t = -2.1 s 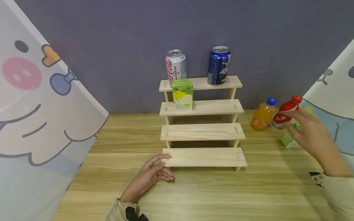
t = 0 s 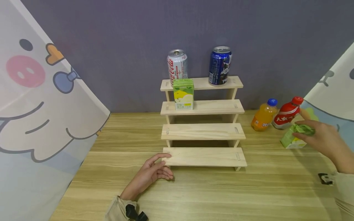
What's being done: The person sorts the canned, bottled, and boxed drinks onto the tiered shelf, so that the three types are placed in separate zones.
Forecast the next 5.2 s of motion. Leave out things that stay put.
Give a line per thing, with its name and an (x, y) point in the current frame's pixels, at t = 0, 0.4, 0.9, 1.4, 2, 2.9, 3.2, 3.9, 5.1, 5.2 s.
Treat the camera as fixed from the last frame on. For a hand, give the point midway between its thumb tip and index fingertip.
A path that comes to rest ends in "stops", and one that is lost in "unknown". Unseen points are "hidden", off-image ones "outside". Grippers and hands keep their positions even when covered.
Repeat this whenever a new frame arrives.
green and yellow juice box: (296, 136) (297, 137) (291, 131) (280, 125) (271, 114) (239, 99) (230, 97) (221, 96) (224, 95) (225, 94)
right hand: (301, 130) (302, 129) (293, 124) (282, 117) (272, 106) (237, 89) (229, 85) (220, 83) (234, 85) (237, 86)

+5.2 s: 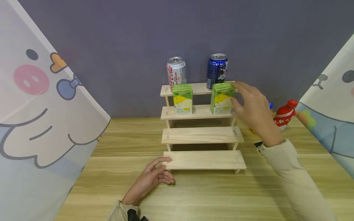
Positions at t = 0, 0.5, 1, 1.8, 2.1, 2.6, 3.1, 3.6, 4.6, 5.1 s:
orange soda bottle with blue cap: (270, 110) (270, 110) (270, 110) (270, 110) (258, 118) (257, 119) (256, 120) (255, 120) (248, 118) (243, 119)
right hand: (233, 90) (243, 98) (253, 106) (269, 106) (267, 109) (267, 109) (268, 109) (267, 109) (267, 104) (267, 102)

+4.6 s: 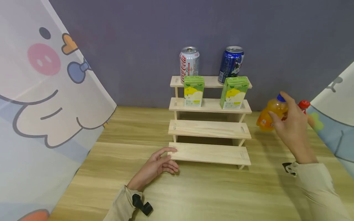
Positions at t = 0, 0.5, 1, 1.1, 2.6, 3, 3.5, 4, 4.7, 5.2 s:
orange soda bottle with blue cap: (272, 113) (273, 111) (269, 110) (267, 110) (209, 110) (200, 111) (194, 114) stops
right hand: (281, 103) (282, 101) (278, 101) (275, 101) (208, 101) (197, 101) (191, 104) (193, 105) (201, 114) (219, 116)

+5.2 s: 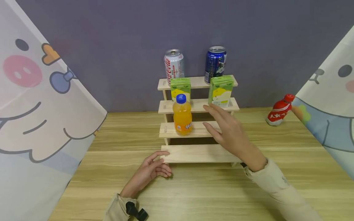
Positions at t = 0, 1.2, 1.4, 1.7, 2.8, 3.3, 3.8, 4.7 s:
red drink bottle with red cap: (280, 110) (280, 110) (280, 110) (280, 110) (279, 110) (278, 110) (274, 110) (270, 100)
right hand: (205, 116) (265, 94) (270, 94) (283, 94) (289, 101) (288, 101) (284, 101) (278, 91)

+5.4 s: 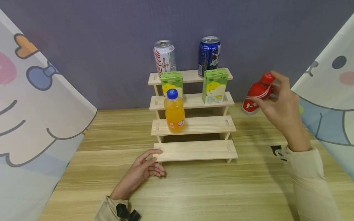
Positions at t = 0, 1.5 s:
red drink bottle with red cap: (258, 94) (224, 109)
right hand: (265, 85) (228, 103)

